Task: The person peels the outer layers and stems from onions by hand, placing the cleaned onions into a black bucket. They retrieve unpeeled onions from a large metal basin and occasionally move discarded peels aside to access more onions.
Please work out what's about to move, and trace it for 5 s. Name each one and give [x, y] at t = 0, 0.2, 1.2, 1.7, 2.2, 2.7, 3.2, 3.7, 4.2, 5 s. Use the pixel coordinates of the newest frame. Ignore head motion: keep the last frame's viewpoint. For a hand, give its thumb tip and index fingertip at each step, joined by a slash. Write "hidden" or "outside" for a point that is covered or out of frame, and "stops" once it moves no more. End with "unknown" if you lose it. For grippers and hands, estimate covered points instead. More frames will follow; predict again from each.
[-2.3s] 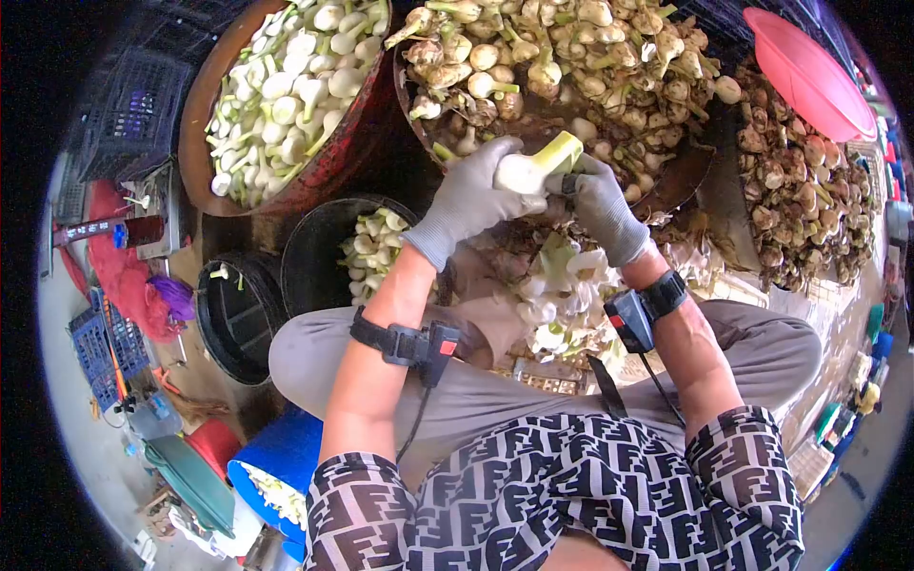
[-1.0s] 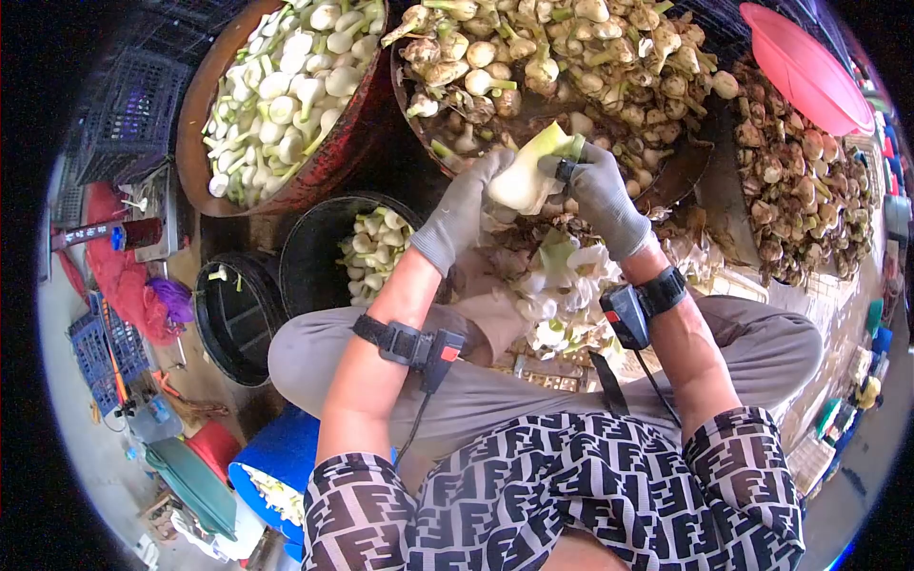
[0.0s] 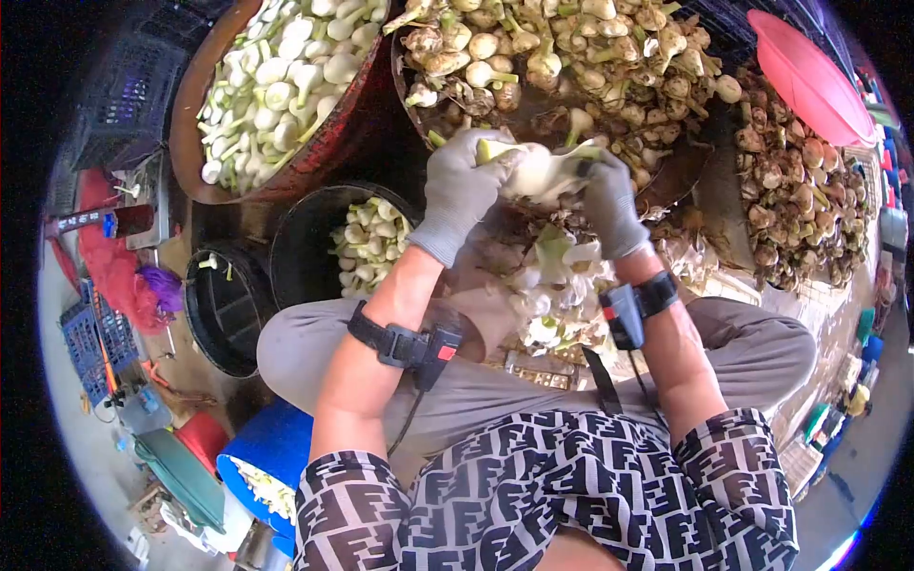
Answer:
white onion with green stem: [526, 170] [567, 180] [537, 160] [526, 170] hidden hidden hidden hidden hidden hidden
white onion with green stem: hidden hidden hidden hidden hidden hidden hidden [533, 141] [523, 163] [506, 147]
left hand: [512, 157]/[503, 144] [537, 182]/[545, 151] [495, 131]/[504, 123] [492, 139]/[501, 141] [427, 175]/[407, 145] [479, 155]/[467, 131] [492, 157]/[479, 135] [529, 169]/[512, 105] [519, 189]/[521, 128] [489, 124]/[499, 140]
right hand: [576, 167]/[564, 154] [648, 146]/[629, 142] [579, 261]/[572, 241] [544, 198]/[535, 205] [603, 154]/[595, 149] [574, 147]/[575, 143] [568, 126]/[562, 120] [561, 128]/[552, 126] [541, 153]/[534, 159] [535, 169]/[528, 153]

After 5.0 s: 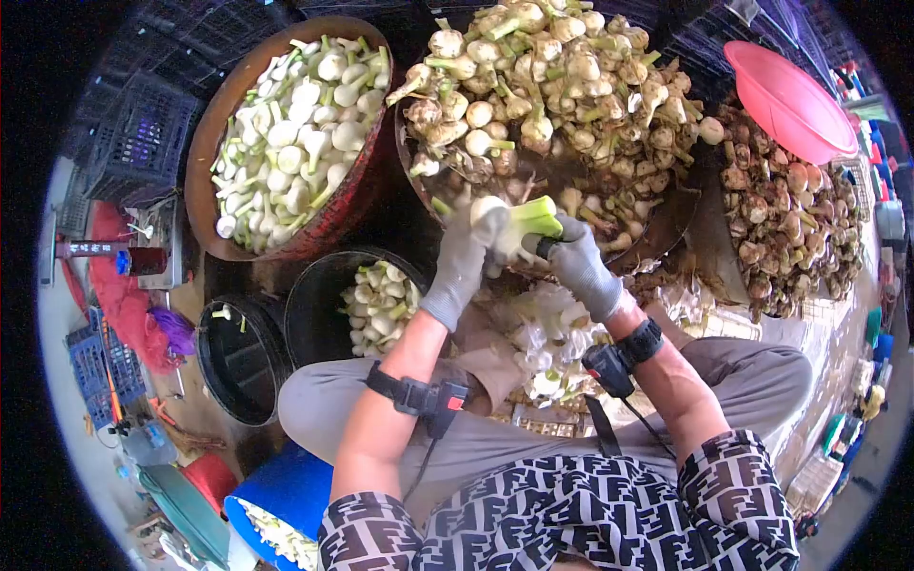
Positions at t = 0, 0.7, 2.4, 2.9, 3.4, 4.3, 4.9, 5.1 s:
white onion with green stem: [503, 221] [510, 244] hidden hidden hidden hidden hidden hidden
left hand: [487, 203]/[497, 215] [497, 222]/[491, 219] [489, 109]/[467, 106] [460, 183]/[465, 183] [464, 180]/[460, 174] [541, 262]/[521, 226] [510, 212]/[517, 211] [496, 204]/[505, 205]
right hand: [531, 239]/[524, 225] [562, 246]/[561, 235] [601, 340]/[590, 328] [566, 229]/[551, 223] [526, 228]/[518, 226] [561, 227]/[542, 224] [551, 239]/[548, 229] [548, 251]/[551, 240]

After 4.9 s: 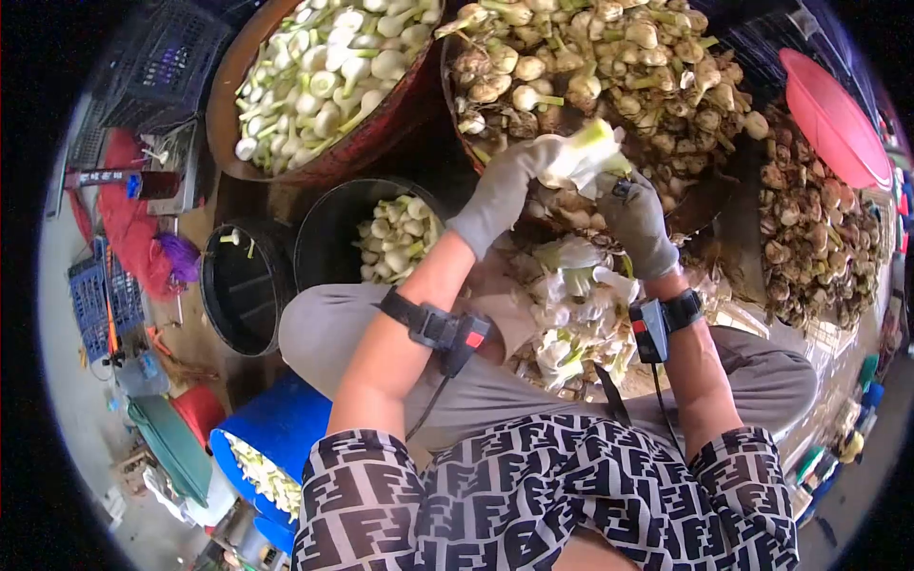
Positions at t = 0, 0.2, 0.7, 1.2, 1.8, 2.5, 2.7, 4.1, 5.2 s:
white onion with green stem: [571, 158] [561, 160] [561, 180] [571, 162] [376, 50] hidden hidden hidden hidden
loose brownish onion skin: hidden hidden hidden hidden hidden [598, 147] [605, 167] [663, 222] hidden
left hand: [559, 150]/[564, 153] [544, 141]/[551, 147] [555, 173]/[539, 157] [519, 163]/[528, 120] [456, 78]/[483, 75] [576, 171]/[553, 144] [585, 184]/[577, 168] [603, 167]/[608, 176] [603, 253]/[611, 232]
right hand: [595, 188]/[592, 178] [591, 199]/[594, 189] [596, 204]/[598, 197] [686, 248]/[681, 251] [557, 156]/[550, 148] [596, 161]/[604, 131] [625, 171]/[625, 150] [688, 238]/[696, 219] unknown

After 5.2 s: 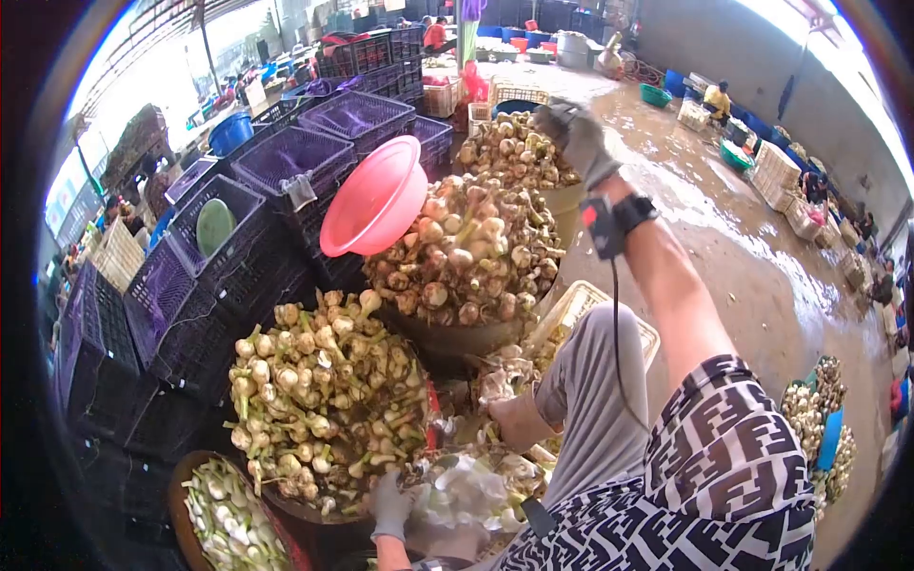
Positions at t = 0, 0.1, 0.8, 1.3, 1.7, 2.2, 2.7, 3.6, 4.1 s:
left hand: [409, 488]/[399, 476] [409, 487]/[402, 476] [432, 500]/[421, 491] [432, 505]/[423, 509] [367, 500]/[346, 488] [356, 501]/[328, 487] [368, 500]/[341, 492] [349, 500]/[344, 488] [340, 498]/[343, 492]
right hand: [551, 122]/[538, 125] [506, 176]/[496, 179] [436, 408]/[423, 402] [387, 443]/[381, 444] [365, 459]/[360, 458] [349, 482]/[341, 479] [348, 488]/[352, 490] [351, 490]/[354, 492] [361, 488]/[351, 479]

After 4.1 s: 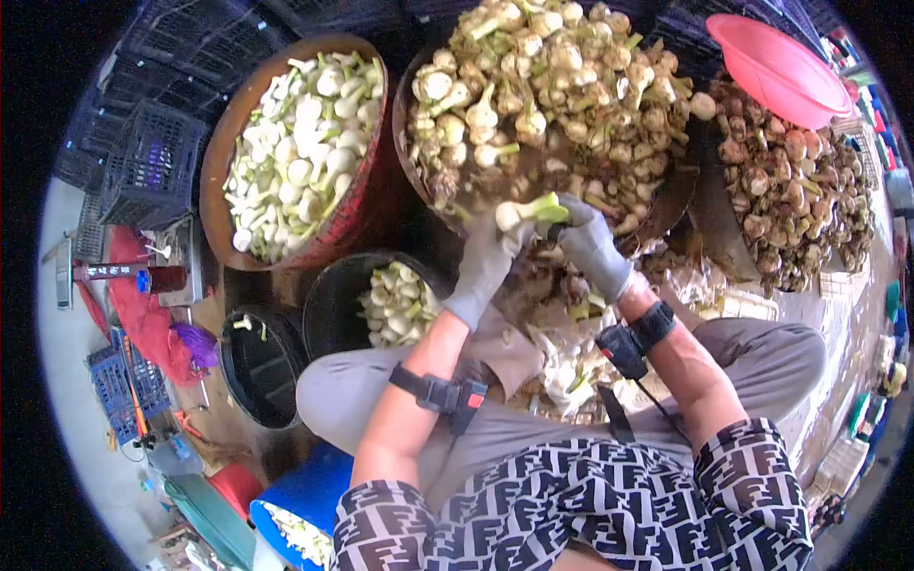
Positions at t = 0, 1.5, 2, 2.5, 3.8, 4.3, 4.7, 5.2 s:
small onion with green stem: [514, 214] [502, 248] hidden hidden hidden hidden hidden hidden
small onion with green stem: hidden hidden hidden [530, 202] [500, 224] [511, 233] [485, 212] [515, 235]
left hand: [515, 216]/[518, 211] [484, 220]/[490, 217] [435, 255]/[416, 243] [487, 230]/[468, 178] [477, 209]/[491, 213] [503, 222]/[505, 215] [464, 199]/[476, 189] [517, 232]/[513, 214]
right hand: [542, 228]/[540, 208] [552, 244]/[526, 205] [560, 233]/[538, 221] [545, 206]/[531, 193] [530, 240]/[523, 224] [553, 236]/[547, 221] [559, 284]/[553, 269] [539, 235]/[536, 216]

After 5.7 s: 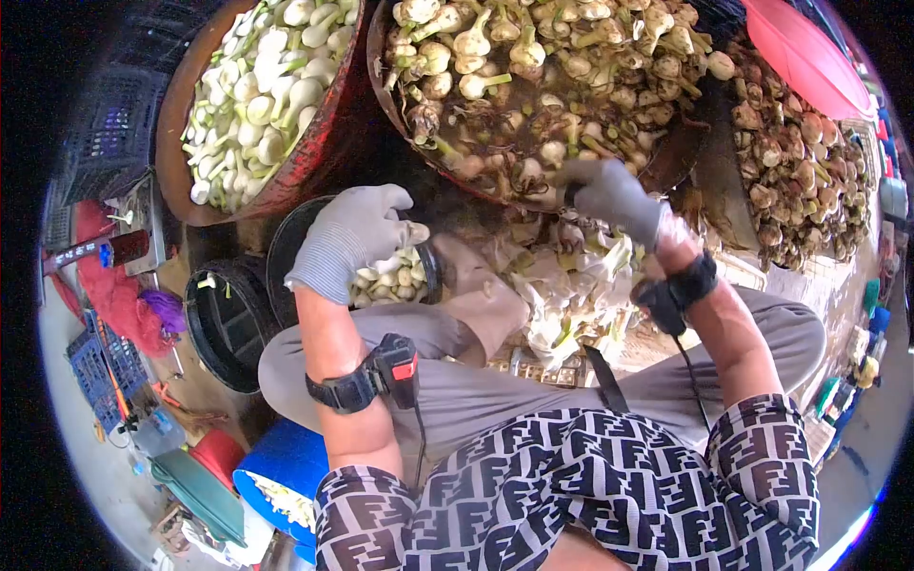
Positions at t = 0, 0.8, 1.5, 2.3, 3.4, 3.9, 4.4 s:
small onion with green stem: hidden [512, 167] [519, 177] [502, 154] [434, 163] hidden hidden
left hand: [420, 227]/[409, 206] [519, 194]/[509, 124] [545, 214]/[519, 137] [492, 147]/[499, 143] [409, 149]/[433, 149] [471, 184]/[450, 158] [485, 160]/[472, 122]
right hand: [572, 197]/[559, 190] [547, 170]/[538, 145] [537, 179]/[528, 176] [532, 186]/[530, 163] [617, 276]/[606, 251] [570, 155]/[555, 145] [563, 138]/[553, 130]

